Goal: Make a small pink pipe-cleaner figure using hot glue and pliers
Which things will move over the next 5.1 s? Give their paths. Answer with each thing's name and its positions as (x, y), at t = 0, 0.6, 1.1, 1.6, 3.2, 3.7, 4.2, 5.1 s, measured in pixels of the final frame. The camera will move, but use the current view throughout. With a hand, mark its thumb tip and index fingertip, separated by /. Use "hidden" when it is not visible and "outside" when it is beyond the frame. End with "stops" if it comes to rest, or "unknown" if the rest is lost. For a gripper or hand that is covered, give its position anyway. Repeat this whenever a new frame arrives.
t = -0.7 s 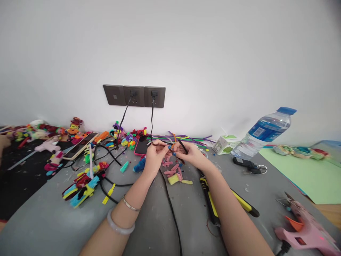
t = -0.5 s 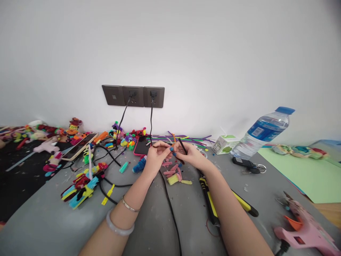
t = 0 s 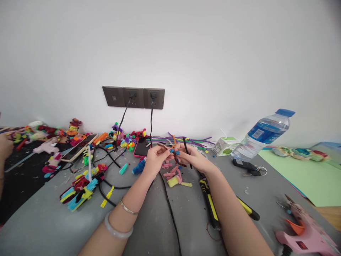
brown pipe cleaner: (166, 148) (167, 147) (166, 152) (168, 154) (167, 152) (169, 154) (169, 151) (176, 147)
black pipe cleaner: (187, 151) (184, 150) (177, 146) (177, 149) (179, 147) (179, 147) (181, 148) hidden
left hand: (173, 149)/(171, 151) (176, 150)/(172, 152) (177, 152)/(173, 158) (178, 152)/(177, 158) (176, 150)/(173, 157) (178, 152)/(179, 157) (174, 149)/(176, 155) (177, 147)/(179, 152)
right hand: (176, 152)/(176, 153) (176, 150)/(178, 154) (174, 151)/(175, 155) (175, 151)/(173, 154) (177, 149)/(178, 153) (178, 150)/(175, 152) (180, 145)/(179, 150) (182, 143)/(181, 146)

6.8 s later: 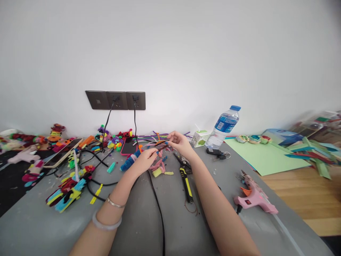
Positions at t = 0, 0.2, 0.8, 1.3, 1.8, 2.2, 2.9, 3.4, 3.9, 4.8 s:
yellow and black pliers: (184, 171) (184, 171) (193, 170) (205, 187) (193, 187) (188, 182) (191, 184) (197, 191) (207, 192) (196, 164)
brown pipe cleaner: (160, 145) (165, 147) (165, 147) (165, 148) (167, 152) (167, 154) (169, 155) (173, 160) (171, 161) (164, 155)
left hand: (158, 153)/(161, 158) (157, 153)/(159, 152) (157, 152)/(160, 150) (157, 153)/(159, 152) (161, 155)/(162, 155) (163, 156)/(165, 158) (165, 157)/(167, 156) (169, 161)/(171, 160) (171, 162)/(173, 163) (163, 156)/(165, 156)
right hand: (166, 141)/(168, 139) (188, 147)/(186, 144) (196, 186)/(199, 166) (215, 204)/(198, 193) (201, 198)/(189, 192) (190, 192)/(184, 187) (192, 197)/(183, 184) (195, 204)/(189, 185) (204, 200)/(201, 197) (191, 174)/(179, 163)

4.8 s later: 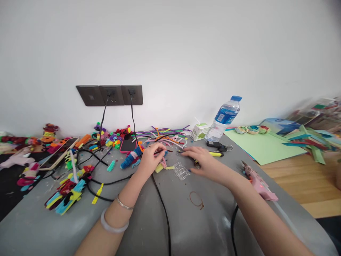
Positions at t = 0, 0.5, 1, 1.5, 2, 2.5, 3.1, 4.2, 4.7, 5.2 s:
brown pipe cleaner: (164, 150) (161, 148) (156, 145) (154, 141) (155, 143) (154, 138) (149, 138) (152, 139) stops
small clear plastic bag: (181, 171) (192, 144) stops
small pink pipe-cleaner figure: hidden hidden (161, 148) (159, 145) stops
left hand: (164, 152)/(165, 152) (161, 150)/(163, 149) (158, 147)/(158, 145) (158, 144)/(157, 143) (159, 143)/(160, 144) (156, 141)/(157, 143) (149, 137)/(148, 139) (151, 139)/(152, 138) (152, 140)/(151, 138) (151, 141)/(150, 140)
right hand: (192, 168)/(180, 157) (198, 144)/(194, 140) (160, 141)/(160, 143) (160, 135)/(160, 134) (157, 136)/(155, 137) (158, 134)/(160, 135) (154, 136)/(156, 136) (155, 136)/(156, 136) (155, 138)/(156, 140) (152, 140)/(153, 139)

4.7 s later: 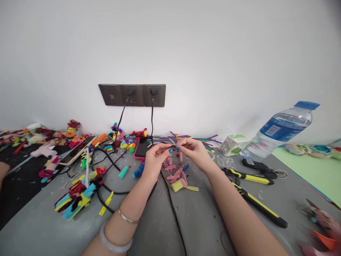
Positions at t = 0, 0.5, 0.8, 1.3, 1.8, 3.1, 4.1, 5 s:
left hand: (173, 150)/(171, 146) (171, 150)/(169, 148) (173, 150)/(172, 150) (175, 152)/(175, 153) (176, 153)/(174, 148) (171, 147)/(168, 145) (180, 157)/(175, 156) (177, 153)/(175, 150)

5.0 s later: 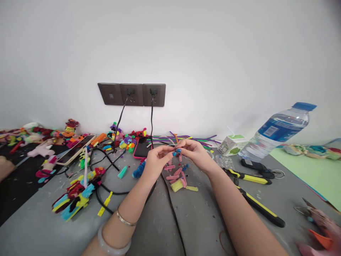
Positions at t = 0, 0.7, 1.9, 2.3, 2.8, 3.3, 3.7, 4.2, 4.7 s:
small pink pipe-cleaner figure: (179, 155) (179, 154) (179, 155) (179, 156) (178, 155) (177, 157) (179, 156) (179, 155) (175, 149)
left hand: (177, 153)/(175, 150) (173, 154)/(171, 155) (174, 149)/(166, 145) (175, 150)/(169, 144) (174, 150)/(172, 147) (178, 155)/(173, 154) (178, 153)/(173, 153) (177, 152)/(171, 151) (169, 151)/(167, 148)
right hand: (177, 149)/(178, 151) (176, 148)/(175, 149) (178, 149)/(176, 150) (180, 155)/(179, 153) (177, 154)/(178, 154) (177, 160)/(175, 152) (177, 154)/(178, 153) (177, 150)/(176, 150) (176, 146)/(172, 147)

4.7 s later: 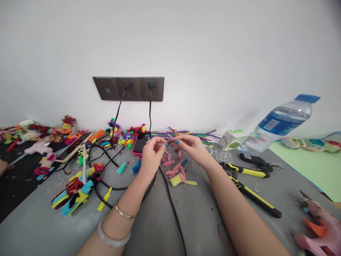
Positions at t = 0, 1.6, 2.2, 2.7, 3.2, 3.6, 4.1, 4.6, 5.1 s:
pink hot glue gun: (326, 230) (326, 230) (332, 235) outside outside (230, 127) (215, 145) (211, 148) (210, 149)
left hand: (167, 146)/(166, 143) (169, 142)/(167, 141) (167, 143)/(165, 140) (172, 146)/(169, 144) (175, 148)/(172, 147) (172, 147)/(173, 145) (165, 143)/(165, 142) (166, 145)/(169, 145) (167, 146)/(170, 146)
right hand: (175, 141)/(171, 143) (185, 132)/(184, 134) (295, 231)/(289, 228) outside outside (232, 131)/(212, 150) (218, 149)/(215, 174) (212, 152)/(213, 176) (210, 154)/(208, 175)

